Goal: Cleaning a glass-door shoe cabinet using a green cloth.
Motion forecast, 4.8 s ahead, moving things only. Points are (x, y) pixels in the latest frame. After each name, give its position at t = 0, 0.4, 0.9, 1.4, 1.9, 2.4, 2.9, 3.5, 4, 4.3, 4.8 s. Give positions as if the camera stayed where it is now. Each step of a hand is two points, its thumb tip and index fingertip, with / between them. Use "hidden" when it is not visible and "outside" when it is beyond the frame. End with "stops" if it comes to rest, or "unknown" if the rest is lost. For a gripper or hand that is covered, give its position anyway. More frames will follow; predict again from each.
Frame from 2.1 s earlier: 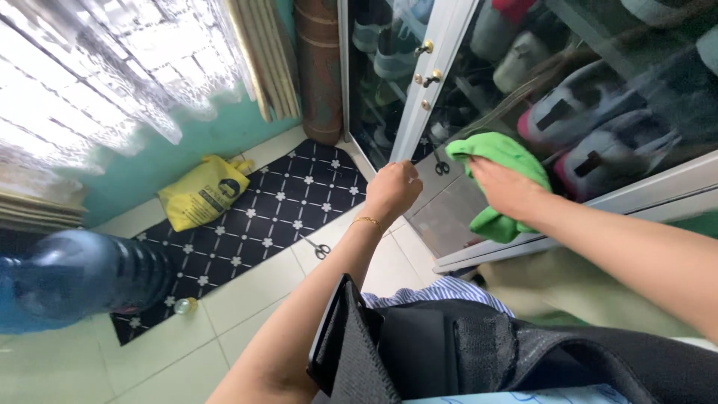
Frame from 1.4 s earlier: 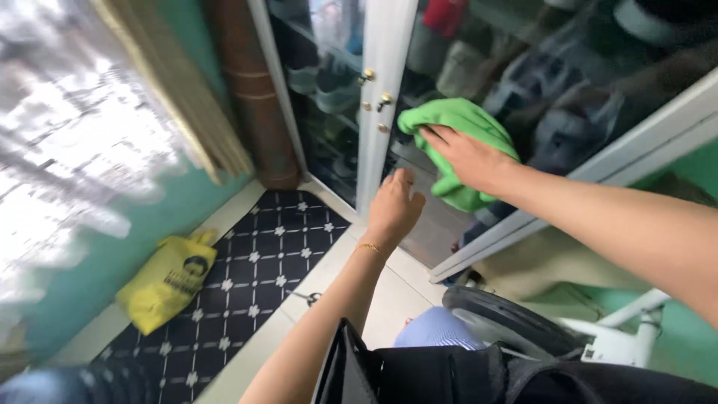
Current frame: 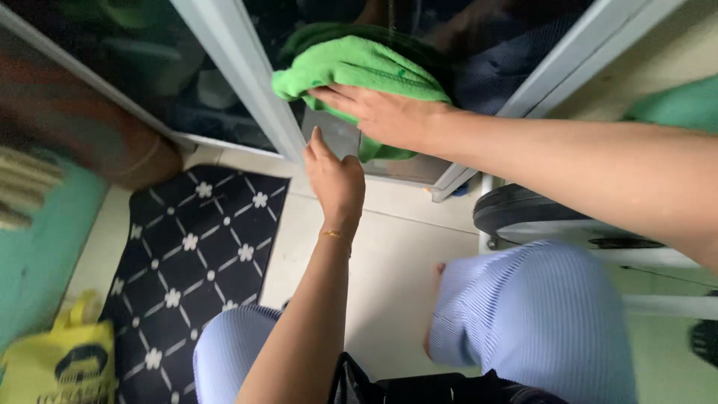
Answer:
green cloth: (361, 81) (359, 73) (377, 130) (353, 125) (345, 137) (345, 146) (357, 149) (343, 115) (346, 130) (323, 129) (330, 135)
left hand: (345, 159)/(314, 128) (378, 155)/(364, 157) (307, 145)/(309, 147) (337, 115)/(287, 97) (379, 136)/(319, 109) (341, 123)/(307, 137) (412, 152)/(330, 133) (413, 133)/(341, 82) (377, 153)/(385, 131) (387, 157)/(337, 103) (385, 146)/(310, 105)
right hand: (375, 115)/(353, 92) (344, 115)/(307, 64) (386, 161)/(369, 118) (396, 160)/(387, 123) (406, 166)/(394, 138) (414, 183)/(411, 160) (418, 202)/(419, 187) (415, 204)/(415, 183) (408, 206)/(406, 185) (406, 211)/(403, 190) (402, 215)/(403, 197)

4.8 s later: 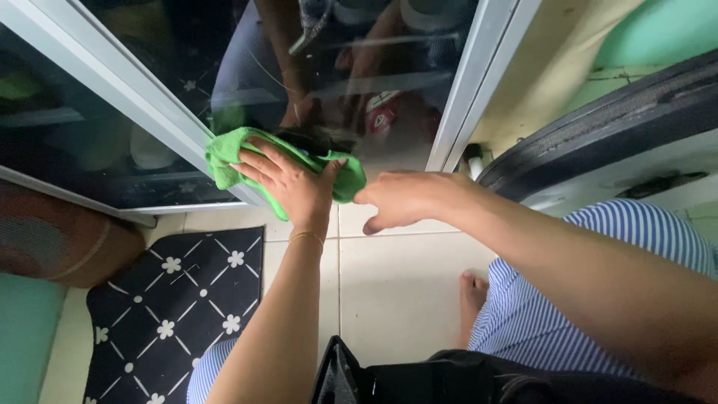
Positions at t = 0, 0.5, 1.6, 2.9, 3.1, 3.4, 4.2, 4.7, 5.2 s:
green cloth: (280, 166) (277, 165) (313, 177) (354, 171) (392, 193) (389, 197) (317, 184) (432, 181) (391, 184)
left hand: (344, 164)/(250, 140) (340, 158)/(239, 139) (335, 153)/(271, 174) (265, 158)/(267, 155) (255, 179)/(254, 172) (256, 193)/(257, 187) (265, 200)/(269, 198) (309, 183)/(311, 180) (320, 181)/(322, 179)
right hand: (369, 232)/(370, 212) (367, 239)/(355, 208) (346, 221)/(350, 200) (348, 168)/(370, 163) (390, 190)/(402, 184) (386, 188)/(402, 184) (322, 174)/(342, 175) (435, 169)/(447, 166) (397, 172)/(408, 177)

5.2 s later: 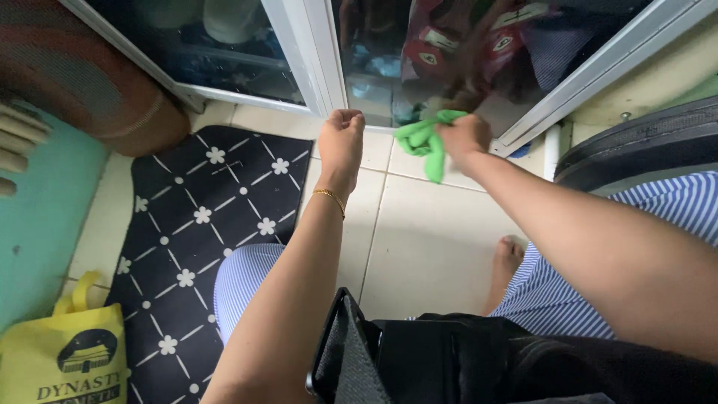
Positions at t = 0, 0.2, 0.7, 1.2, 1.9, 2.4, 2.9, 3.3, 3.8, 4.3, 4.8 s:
green cloth: (426, 138) (386, 122) (418, 142) (462, 113) (457, 112) (443, 147) (406, 144) (364, 132) (418, 145) (348, 133) (390, 149)
left hand: (361, 115)/(361, 115) (361, 117)/(360, 115) (370, 119)/(369, 115) (377, 118)/(378, 117) (389, 117)/(390, 116) (388, 125)/(389, 124) (370, 135)/(370, 133) (351, 151)/(350, 150) (345, 152)/(345, 152) (335, 150)/(334, 151) (363, 147)/(361, 147)
right hand: (436, 126)/(446, 135) (393, 112)/(405, 123) (425, 131)/(439, 132) (491, 90)/(499, 102) (483, 91)/(492, 97) (459, 131)/(468, 138) (415, 133)/(429, 136) (371, 123)/(383, 127) (429, 135)/(436, 137) (348, 141)/(358, 124) (399, 140)/(402, 134)

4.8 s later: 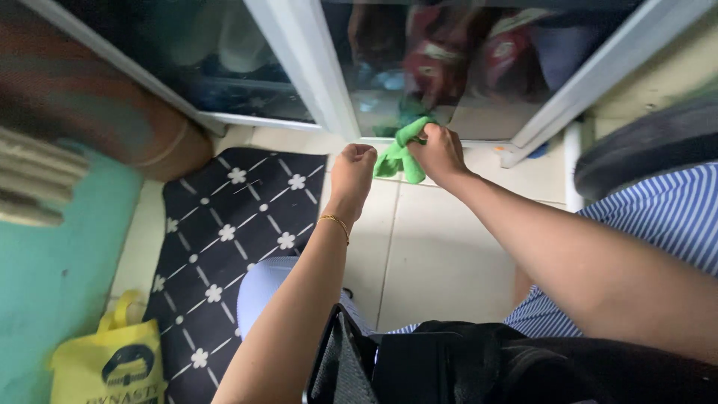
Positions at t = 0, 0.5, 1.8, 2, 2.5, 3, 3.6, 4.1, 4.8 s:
green cloth: (402, 151) (480, 145) (413, 106) (390, 135) (313, 115) (306, 89) (301, 106) (313, 71) (311, 64)
left hand: (373, 151)/(372, 151) (413, 146)/(413, 148) (412, 121)/(399, 114) (380, 127)/(373, 121) (314, 111)/(305, 104) (293, 75)/(294, 82) (289, 89)/(292, 88) (307, 57)/(310, 62) (307, 50)/(303, 36)
right hand: (409, 142)/(413, 136) (487, 123)/(497, 128) (415, 104)/(410, 92) (397, 130)/(384, 118) (399, 158)/(395, 133) (396, 165)/(390, 141) (394, 174)/(388, 153) (398, 172)/(391, 150) (404, 163)/(395, 132)

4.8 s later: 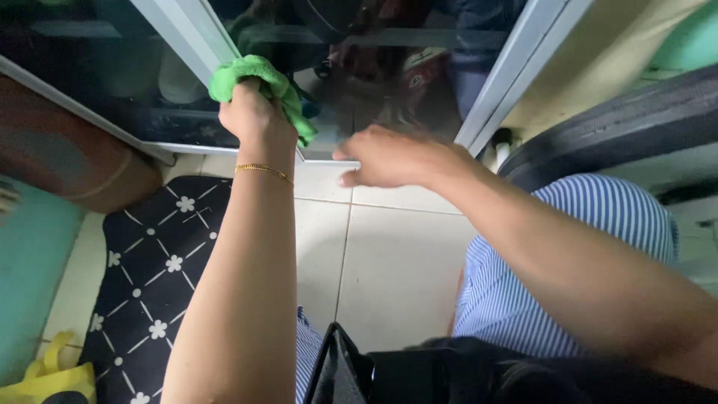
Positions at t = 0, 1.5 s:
green cloth: (260, 88) (323, 39)
left hand: (256, 74)/(253, 61) (299, 58)/(294, 70)
right hand: (341, 186)/(336, 156) outside

